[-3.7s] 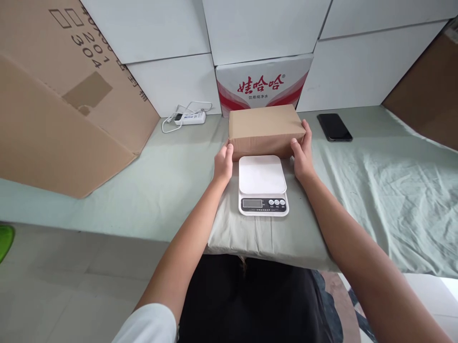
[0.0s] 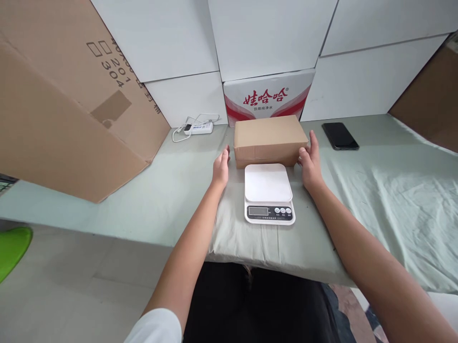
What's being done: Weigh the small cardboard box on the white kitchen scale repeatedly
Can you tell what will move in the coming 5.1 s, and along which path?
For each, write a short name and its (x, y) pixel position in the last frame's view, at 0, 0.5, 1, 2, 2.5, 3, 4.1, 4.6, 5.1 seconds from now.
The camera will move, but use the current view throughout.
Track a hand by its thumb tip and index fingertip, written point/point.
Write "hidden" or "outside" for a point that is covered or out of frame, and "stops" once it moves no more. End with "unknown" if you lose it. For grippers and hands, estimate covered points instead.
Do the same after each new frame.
small brown cardboard box: (270, 141) (270, 140) (272, 132) (279, 162) (279, 163) (290, 115) (270, 139) stops
left hand: (225, 147)/(229, 144) (232, 149)/(240, 148) (232, 147)/(243, 149) (212, 186)/(221, 166) (223, 188)/(235, 171) (223, 155)/(236, 138) (231, 147)/(237, 145) (230, 147)/(235, 145) unknown
right hand: (299, 149)/(308, 131) (294, 152)/(302, 131) (297, 149)/(308, 123) (328, 188)/(352, 153) (321, 186)/(334, 155) (327, 153)/(348, 99) (295, 148)/(306, 126) (297, 146)/(306, 129) (289, 153)/(300, 127)

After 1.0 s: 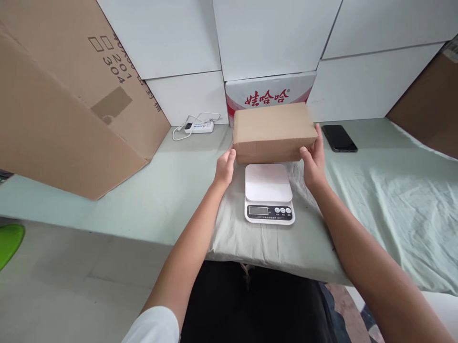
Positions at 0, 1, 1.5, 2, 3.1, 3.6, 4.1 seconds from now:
small brown cardboard box: (273, 132) (281, 163) (281, 163) (293, 116) (271, 139) stops
left hand: (235, 146)/(244, 149) (214, 185)/(222, 165) (225, 187)/(237, 170) (226, 154)/(238, 138) (233, 147)/(238, 145) (232, 147)/(236, 145) unknown
right hand: (299, 150)/(310, 124) (329, 189)/(354, 155) (322, 187)/(335, 157) (330, 154)/(351, 102) (296, 149)/(307, 128) (298, 147)/(307, 131) (290, 153)/(302, 129)

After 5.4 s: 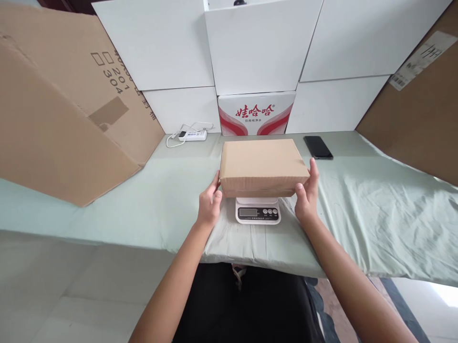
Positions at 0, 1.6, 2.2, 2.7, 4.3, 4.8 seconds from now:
small brown cardboard box: (262, 168) (257, 149) (258, 149) (261, 154) (262, 167) (259, 141)
left hand: (221, 188)/(227, 173) (222, 152)/(227, 151) (228, 153)/(235, 158) (226, 173)/(229, 171) (222, 188)/(228, 175) unknown
right hand: (294, 185)/(307, 159) (291, 153)/(297, 142) (281, 156)/(284, 142) (290, 175)/(302, 145) (294, 185)/(300, 159) (285, 153)/(294, 130)

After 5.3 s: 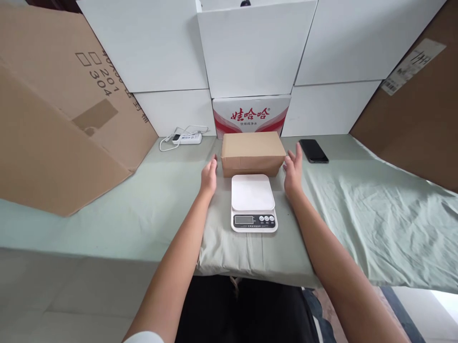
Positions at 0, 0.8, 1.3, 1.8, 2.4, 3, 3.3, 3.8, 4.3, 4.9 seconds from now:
small brown cardboard box: (253, 153) (253, 153) (252, 153) (253, 152) (254, 175) (256, 174) (256, 174) (257, 135) (252, 153) (252, 153)
left hand: (213, 156)/(218, 155) (214, 156)/(221, 155) (219, 157)/(228, 158) (221, 156)/(228, 159) (214, 196)/(224, 182) (209, 195)/(214, 176) (214, 197)/(222, 181) (219, 153)/(228, 151) (220, 158)/(228, 159) (215, 158)/(219, 155)

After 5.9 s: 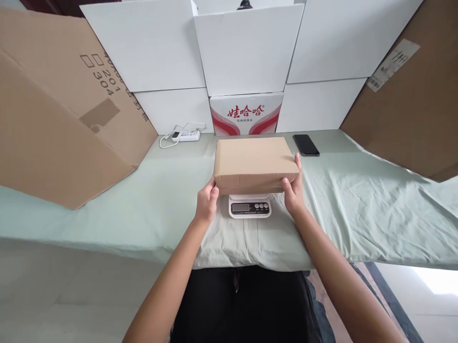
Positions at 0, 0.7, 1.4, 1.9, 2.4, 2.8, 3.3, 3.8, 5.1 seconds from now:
small brown cardboard box: (255, 166) (253, 166) (250, 136) (247, 148) (248, 147) (248, 148) (248, 144) (254, 162) (253, 132)
left hand: (216, 185)/(226, 178) (211, 184)/(215, 170) (215, 149)/(224, 149) (218, 150)/(224, 150) (199, 148)/(205, 145) (217, 150)/(224, 149) (222, 148)/(226, 147) (211, 181)/(220, 169) (199, 152)/(212, 146)
right hand: (280, 181)/(292, 154) (295, 177)/(304, 153) (280, 143)/(283, 125) (274, 146)/(275, 136) (298, 143)/(295, 137) (276, 147)/(274, 139) (273, 146)/(277, 134) (283, 176)/(290, 151) (294, 148)/(293, 125)

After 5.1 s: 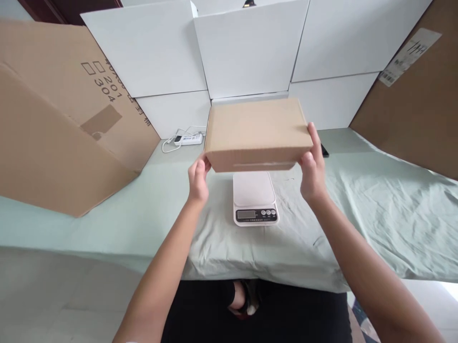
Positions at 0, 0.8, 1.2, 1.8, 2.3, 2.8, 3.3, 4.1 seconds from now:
small brown cardboard box: (258, 135) (250, 152) (250, 152) (250, 152) (250, 151) (250, 152) (250, 151) (260, 156)
left hand: (201, 158)/(215, 151) (200, 154)/(208, 151) (201, 152)/(209, 149) (211, 153)/(219, 150) (216, 155)/(227, 156) (217, 155)/(227, 158) (217, 155)/(227, 157) (217, 184)/(227, 173)
right hand: (304, 152)/(302, 126) (279, 159)/(293, 142) (261, 212)/(272, 174) (271, 177)/(289, 153) (268, 161)/(270, 146) (267, 161)/(269, 148) (268, 161)/(270, 147) (288, 187)/(314, 144)

